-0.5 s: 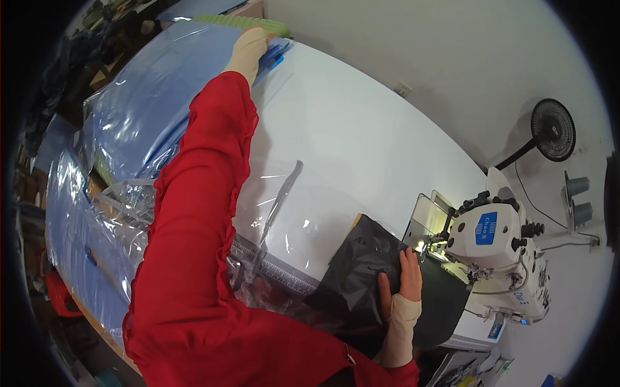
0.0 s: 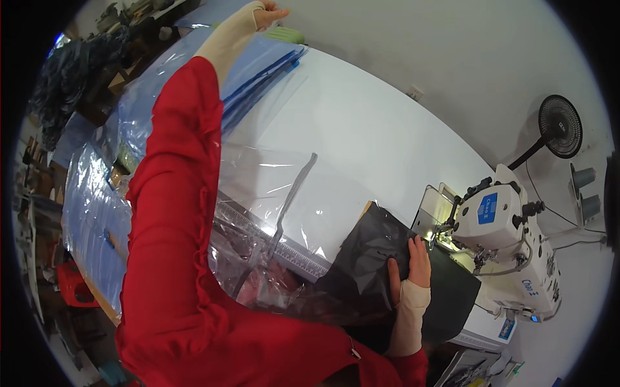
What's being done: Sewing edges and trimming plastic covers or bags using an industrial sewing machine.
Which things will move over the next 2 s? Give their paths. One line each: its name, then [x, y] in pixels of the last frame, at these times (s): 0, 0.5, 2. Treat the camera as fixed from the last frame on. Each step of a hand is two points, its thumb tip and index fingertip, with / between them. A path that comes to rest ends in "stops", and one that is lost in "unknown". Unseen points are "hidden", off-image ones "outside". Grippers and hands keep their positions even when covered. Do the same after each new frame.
clear plastic sheet: [184, 73] [282, 121] [277, 176]
left hand: [284, 17]/[279, 20] [379, 159]/[361, 157] [331, 279]/[328, 247]
right hand: [393, 263]/[413, 241] [389, 225]/[402, 216] [372, 192]/[384, 178]

